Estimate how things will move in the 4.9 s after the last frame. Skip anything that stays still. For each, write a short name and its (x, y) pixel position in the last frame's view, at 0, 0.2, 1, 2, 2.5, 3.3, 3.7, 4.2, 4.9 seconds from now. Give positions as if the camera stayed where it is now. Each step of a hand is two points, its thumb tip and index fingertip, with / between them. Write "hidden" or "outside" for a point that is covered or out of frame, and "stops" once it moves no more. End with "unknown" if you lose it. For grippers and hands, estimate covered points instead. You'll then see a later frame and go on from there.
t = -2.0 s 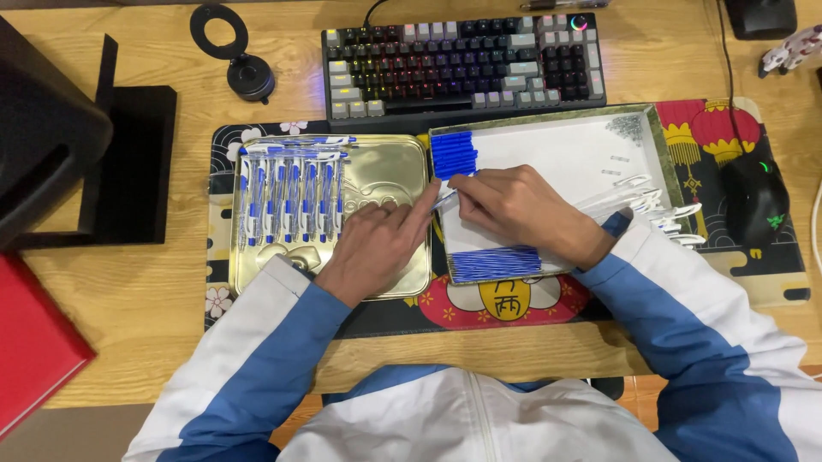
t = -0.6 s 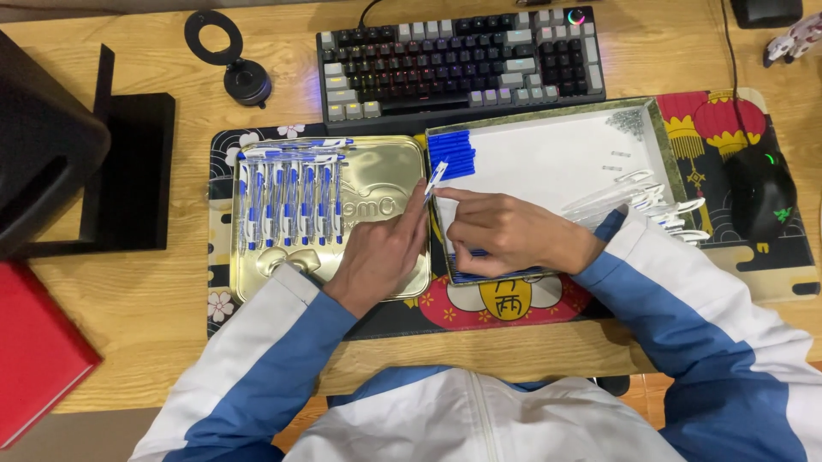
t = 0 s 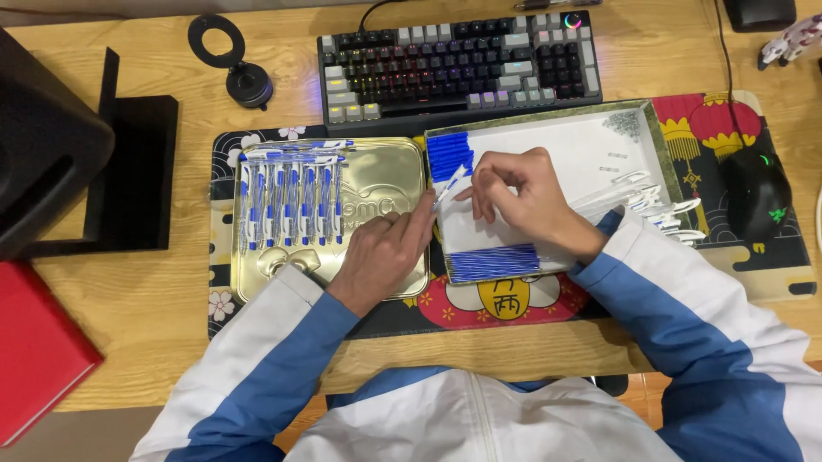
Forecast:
clear pen barrel with white clip: (444, 190) (445, 199) (442, 191) (434, 202) (436, 198) (435, 194) (439, 195) (407, 172) (405, 179)
short blue pen plunger: hidden (473, 184) (478, 168) (455, 209) (451, 218) hidden hidden hidden hidden
thin blue ink refill: hidden hidden hidden (471, 181) (470, 177) (467, 175) (471, 177) (460, 180) (447, 183)
left hand: (428, 220)/(434, 190) (430, 214)/(435, 197) (419, 213)/(422, 207) (410, 220)/(417, 217) (412, 218)/(420, 213) (412, 216)/(420, 213) (416, 214)/(423, 205) (370, 184)/(394, 167) (373, 183)/(392, 168)
right hand: (475, 178)/(477, 204) (471, 162)/(486, 206) (484, 138)/(496, 195) (457, 192)/(469, 183) (448, 213)/(469, 226) (455, 203)/(456, 199) (451, 196)/(456, 198) (452, 185)/(447, 172) (461, 192)/(457, 185)

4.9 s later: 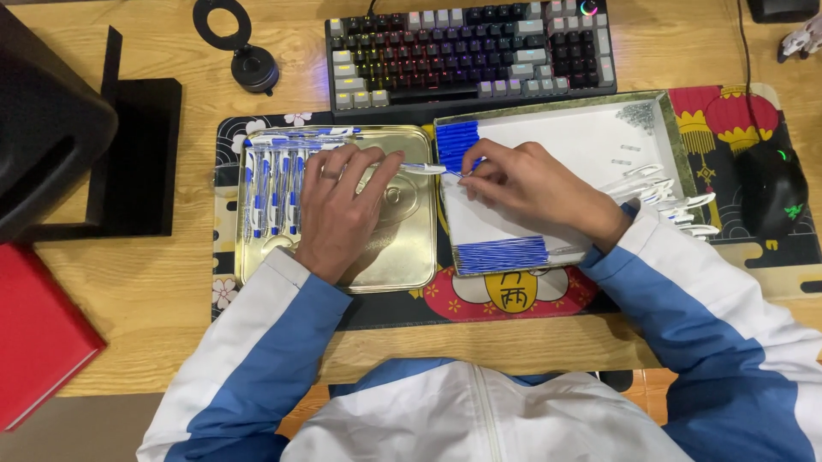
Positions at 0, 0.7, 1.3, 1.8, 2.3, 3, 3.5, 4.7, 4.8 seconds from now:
clear pen barrel with white clip: (414, 168) (414, 161) (411, 160) (416, 164) (438, 191) stops
thin blue ink refill: (456, 173) (482, 184) (478, 228) (484, 245) hidden hidden hidden hidden hidden
small metal spring: hidden hidden hidden hidden hidden (567, 114) (656, 108) hidden hidden
left hand: (380, 172)/(401, 157) (390, 167)/(395, 154) (392, 170)/(398, 154) (396, 175)/(401, 159) (408, 192)/(426, 184) (398, 191)/(426, 185) (395, 189)/(424, 180) stops
right hand: (470, 183)/(466, 175) (510, 206)/(513, 185) (487, 227)/(489, 224) (473, 242)/(474, 241) (474, 207)/(471, 189) (572, 125)/(563, 110) (680, 101)/(664, 111) (620, 162)/(619, 174) (614, 165)/(615, 176)

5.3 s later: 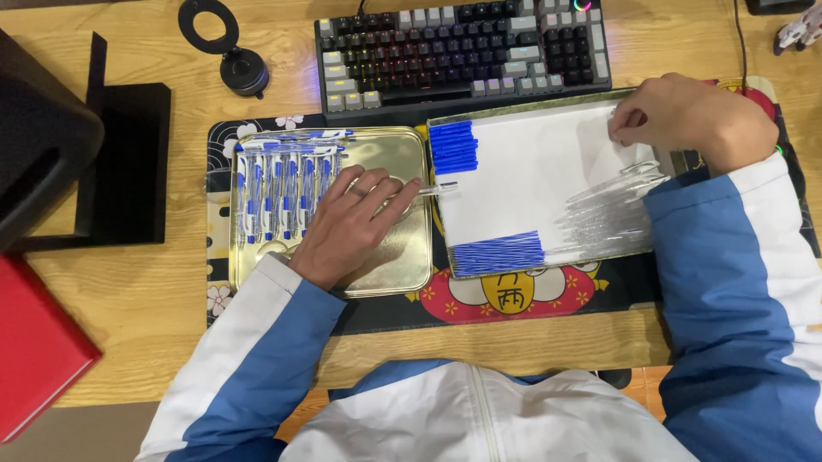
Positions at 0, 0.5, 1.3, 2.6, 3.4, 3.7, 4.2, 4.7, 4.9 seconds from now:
clear pen barrel with white clip: (432, 190) (432, 189) (461, 219) (643, 219) (639, 215) hidden hidden hidden hidden
left hand: (387, 194)/(416, 183) (388, 193)/(414, 182) (441, 227)/(446, 205) (441, 226)/(441, 215) (434, 216)/(434, 208) (406, 190)/(407, 179) (366, 179)/(368, 152) (317, 161)/(326, 149) (319, 160)/(327, 151)
right hand: (625, 135)/(618, 145) (631, 113)/(630, 135) (485, 226)/(467, 193) (660, 230)/(650, 216) (647, 224)/(641, 202) (559, 223)/(563, 208) (475, 193)/(490, 198) (468, 189)/(487, 198) (468, 189)/(487, 199)

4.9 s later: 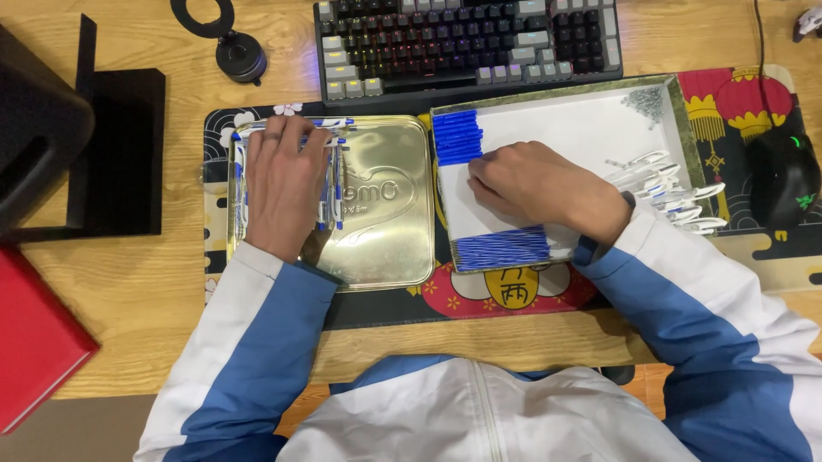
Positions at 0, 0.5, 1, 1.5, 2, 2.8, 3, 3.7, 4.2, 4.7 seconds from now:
clear pen barrel with white clip: hidden hidden hidden (343, 149) (388, 183) (433, 185) (427, 182) (424, 182) (418, 174) (422, 174)
short blue pen plunger: hidden hidden hidden (376, 145) (409, 172) (461, 164) (456, 163) hidden hidden hidden
left hand: (320, 151)/(327, 140) (328, 158)/(341, 143) (321, 162)/(337, 147) (348, 155)/(365, 140) (388, 185)/(408, 162) (422, 208)/(431, 184) (421, 201)/(428, 177) (423, 199)/(432, 171) (416, 193)/(422, 166) (417, 196)/(425, 170)
right hand: (473, 181)/(492, 192) (476, 181)/(491, 189) (481, 182)/(495, 191) (482, 183)/(498, 191) (453, 184)/(460, 185) (462, 172)/(467, 171) (458, 172)/(457, 169) (433, 226)/(440, 226) (430, 233)/(439, 233) (425, 242)/(441, 245)

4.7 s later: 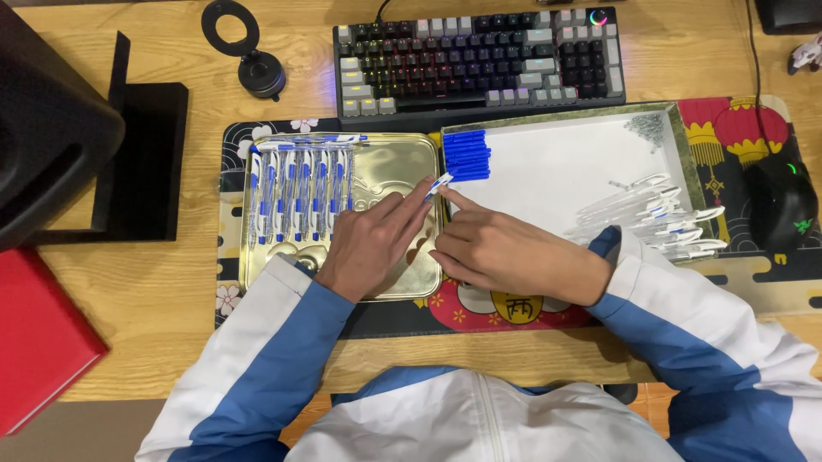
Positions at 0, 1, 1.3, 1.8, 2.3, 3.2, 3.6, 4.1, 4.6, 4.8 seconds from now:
clear pen barrel with white clip: (433, 190) (438, 186) (440, 185) (453, 215) (449, 202) (437, 199) (442, 201) (442, 203) (453, 192) (452, 194)
short blue pen plunger: hidden hidden hidden (486, 202) (487, 187) (467, 207) hidden hidden hidden hidden
left hand: (427, 211)/(436, 186) (425, 213)/(438, 183) (426, 215)/(439, 180) (435, 224)/(457, 199) (429, 218)/(448, 188) (416, 214)/(436, 187) (421, 215)/(442, 190) (421, 214)/(441, 194) (422, 208)/(443, 196) (424, 211)/(441, 203)
right hand: (434, 256)/(450, 259) (430, 272)/(447, 274) (435, 267)/(453, 280) (476, 166)/(504, 211) (490, 164)/(518, 212) (481, 206)/(476, 196) (484, 199)/(485, 192) (477, 193)/(471, 186) (484, 203)/(476, 191) (482, 208)/(474, 196)

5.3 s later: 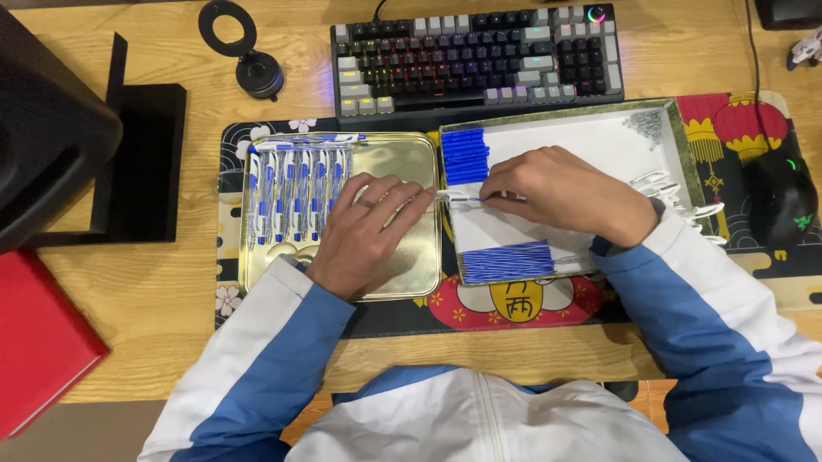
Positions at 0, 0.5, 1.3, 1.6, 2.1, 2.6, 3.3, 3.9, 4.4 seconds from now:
clear pen barrel with white clip: (446, 195) (439, 184) (442, 190) (443, 190) (444, 195) (450, 211) stops
thin blue ink refill: (473, 199) (480, 200) (486, 247) hidden hidden hidden hidden hidden hidden
small metal spring: hidden hidden hidden hidden hidden hidden (635, 117) (646, 120) (583, 156)
left hand: (414, 204)/(427, 197) (409, 197)/(422, 182) (415, 202)/(428, 188) (416, 203)/(427, 189) (415, 206)/(431, 194) (424, 216)/(442, 209) (412, 209)/(438, 202) stops
right hand: (491, 204)/(482, 200) (502, 206)/(504, 200) (499, 240)/(501, 241) (491, 243)/(497, 246) (503, 216)/(512, 203) (483, 212)/(487, 211) (651, 114)/(649, 114) (662, 114)/(649, 118) (614, 191)/(613, 188)

